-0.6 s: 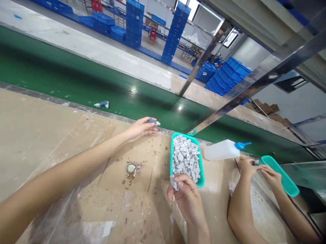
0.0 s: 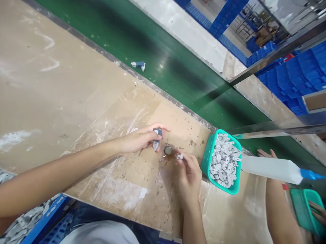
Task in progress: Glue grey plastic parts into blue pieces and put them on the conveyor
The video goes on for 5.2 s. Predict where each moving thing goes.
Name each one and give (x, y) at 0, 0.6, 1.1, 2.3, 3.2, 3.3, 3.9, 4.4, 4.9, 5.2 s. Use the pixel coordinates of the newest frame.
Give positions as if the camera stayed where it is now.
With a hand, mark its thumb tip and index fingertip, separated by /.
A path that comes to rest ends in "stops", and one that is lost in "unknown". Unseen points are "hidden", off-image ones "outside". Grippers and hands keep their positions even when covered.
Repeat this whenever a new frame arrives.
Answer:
blue plastic piece with grey tip: (157, 135) (154, 133) (159, 137) (167, 162) (162, 159) (160, 161) (149, 162) (163, 100) (156, 82) (153, 72)
small grey plastic part: (180, 157) (176, 151) (175, 152) (176, 167) (168, 163) (167, 157) (154, 156) (163, 105) (158, 85) (156, 74)
blue plastic piece with grey tip: hidden hidden hidden hidden hidden hidden (242, 126) (242, 126) (242, 126) (235, 120)
small grey plastic part: hidden hidden hidden hidden hidden hidden hidden (224, 159) (234, 164) (237, 177)
left hand: (161, 136)/(168, 133) (158, 136)/(160, 133) (161, 142)/(164, 136) (170, 172)/(171, 160) (169, 164)/(171, 160) (169, 156)/(171, 158) (169, 160)/(166, 163) (179, 109)/(177, 108) (193, 85)/(186, 77) (214, 118)/(210, 113)
right hand: (181, 160)/(178, 150) (173, 157)/(172, 150) (171, 157)/(169, 150) (181, 167)/(177, 160) (173, 167)/(169, 158) (175, 159)/(168, 152) (174, 160)/(164, 157) (224, 165)/(224, 156) (235, 167)/(231, 162) (239, 181)/(237, 169)

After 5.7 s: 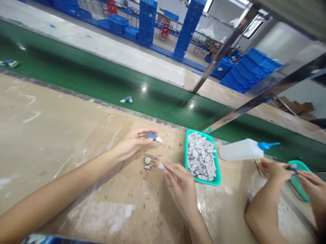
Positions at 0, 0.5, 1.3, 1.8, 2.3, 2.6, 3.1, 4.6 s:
blue plastic piece with grey tip: (152, 136) (95, 137) (89, 145) (125, 160) (123, 160) (126, 160) (130, 163) hidden
small grey plastic part: (161, 166) (157, 160) (159, 160) (163, 170) (159, 173) (155, 172) (148, 174) hidden
left hand: (155, 139)/(155, 131) (127, 137)/(130, 131) (132, 147)/(137, 141) (144, 176)/(147, 167) (143, 178)/(147, 167) (142, 176)/(146, 166) (139, 179)/(142, 168) (162, 107)/(158, 102)
right hand: (167, 172)/(162, 164) (152, 167)/(149, 159) (153, 164)/(149, 158) (158, 169)/(153, 163) (155, 173)/(148, 165) (153, 179)/(145, 166) (149, 177)/(140, 168) (200, 157)/(199, 154)

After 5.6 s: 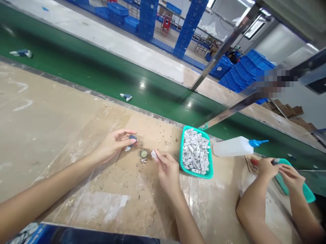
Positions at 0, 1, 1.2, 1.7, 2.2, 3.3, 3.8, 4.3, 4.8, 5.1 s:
blue plastic piece with grey tip: (132, 140) (130, 139) (133, 147) (137, 160) (139, 163) (128, 159) (144, 107) (130, 99) stops
small grey plastic part: (154, 155) (152, 154) (157, 153) (155, 164) (150, 166) (134, 156) (145, 111) (131, 98) stops
blue plastic piece with grey tip: hidden hidden hidden hidden hidden (199, 120) (199, 120) (199, 120) (187, 117) (149, 128)
small grey plastic part: hidden hidden hidden hidden hidden hidden (190, 143) (198, 145) (188, 166) (158, 154)
left hand: (136, 140)/(136, 133) (128, 140)/(129, 135) (132, 151)/(134, 143) (136, 166)/(139, 157) (136, 167)/(138, 158) (136, 153)/(136, 151) (153, 110)/(150, 108) (170, 110)/(167, 106) (183, 120)/(182, 118) (153, 133)/(151, 129)
right hand: (158, 158)/(155, 149) (146, 159)/(142, 152) (149, 158)/(146, 151) (149, 163)/(143, 157) (145, 167)/(140, 158) (143, 158)/(134, 145) (193, 147)/(189, 139) (198, 147)/(195, 143) (188, 168)/(183, 162) (162, 159)/(158, 149)

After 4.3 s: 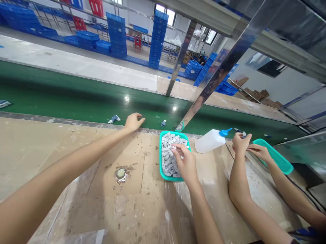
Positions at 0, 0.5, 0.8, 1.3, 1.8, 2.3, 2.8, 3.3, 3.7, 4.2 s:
blue plastic piece with grey tip: (164, 123) (154, 124) (94, 149) (31, 177) (36, 179) (47, 182) (53, 185) (55, 182) (66, 179) (83, 180)
small grey plastic part: (173, 148) (161, 173) (127, 171) (105, 174) (100, 176) (104, 171) (94, 181) (92, 180) (101, 173) (104, 172)
left hand: (145, 119)/(142, 116) (159, 127)/(157, 125) (122, 148)/(121, 144) (97, 162)/(101, 157) (98, 159)/(104, 157) (105, 179)/(108, 169) (107, 192)/(112, 179) (106, 192)/(109, 179) (102, 173)/(109, 175) (106, 175)/(109, 174)
right hand: (173, 151)/(170, 147) (163, 176)/(156, 171) (136, 174)/(130, 165) (124, 178)/(118, 170) (123, 178)/(114, 171) (129, 174)/(122, 167) (124, 182)/(115, 177) (122, 187)/(110, 180) (108, 170)/(97, 169) (103, 170)/(95, 178)

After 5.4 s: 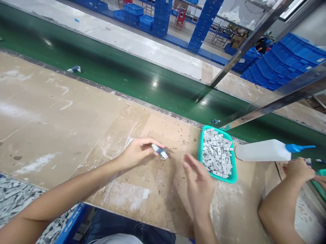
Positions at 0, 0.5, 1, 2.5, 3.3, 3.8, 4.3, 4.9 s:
blue plastic piece with grey tip: (159, 150) (161, 130) (152, 93) (121, 89) stops
small grey plastic part: (164, 155) (165, 135) (154, 95) (122, 90) stops
blue plastic piece with grey tip: (216, 121) (216, 121) (216, 121) (147, 139) (146, 137) (151, 147) (156, 160) (156, 161)
small grey plastic part: hidden hidden hidden (172, 152) (170, 152) (172, 152) (171, 164) (167, 164)
left hand: (159, 150)/(164, 147) (163, 130)/(162, 129) (158, 91)/(156, 97) (149, 140)/(151, 132) (148, 141)/(149, 137) (151, 151)/(152, 147) (155, 166)/(159, 158) (155, 165)/(159, 158)
right hand: (186, 164)/(188, 155) (212, 161)/(208, 154) (215, 160)/(206, 155) (169, 155)/(169, 147) (165, 156)/(162, 150) (167, 157)/(164, 150) (167, 162)/(162, 156) (164, 163)/(157, 156)

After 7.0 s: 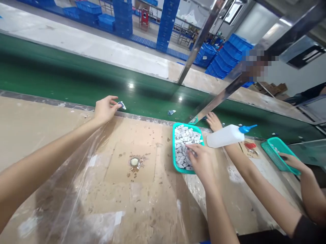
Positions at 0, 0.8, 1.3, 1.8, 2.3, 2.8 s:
blue plastic piece with grey tip: (121, 104) (102, 98) stops
small grey plastic part: (124, 106) (107, 99) stops
blue plastic piece with grey tip: (172, 112) (160, 109) (97, 149) (76, 159) (86, 158) (113, 174)
small grey plastic part: (185, 146) (192, 153) (141, 161) (133, 160) (131, 161) (133, 168)
left hand: (121, 106)/(118, 100) (163, 112)/(161, 109) (120, 147)/(123, 133) (109, 152)/(115, 144) (113, 155)/(116, 147) (123, 183)/(127, 170)
right hand: (189, 150)/(185, 145) (191, 155)/(189, 149) (145, 164)/(139, 155) (138, 167)/(134, 161) (137, 167)/(132, 161) (140, 171)/(133, 167)

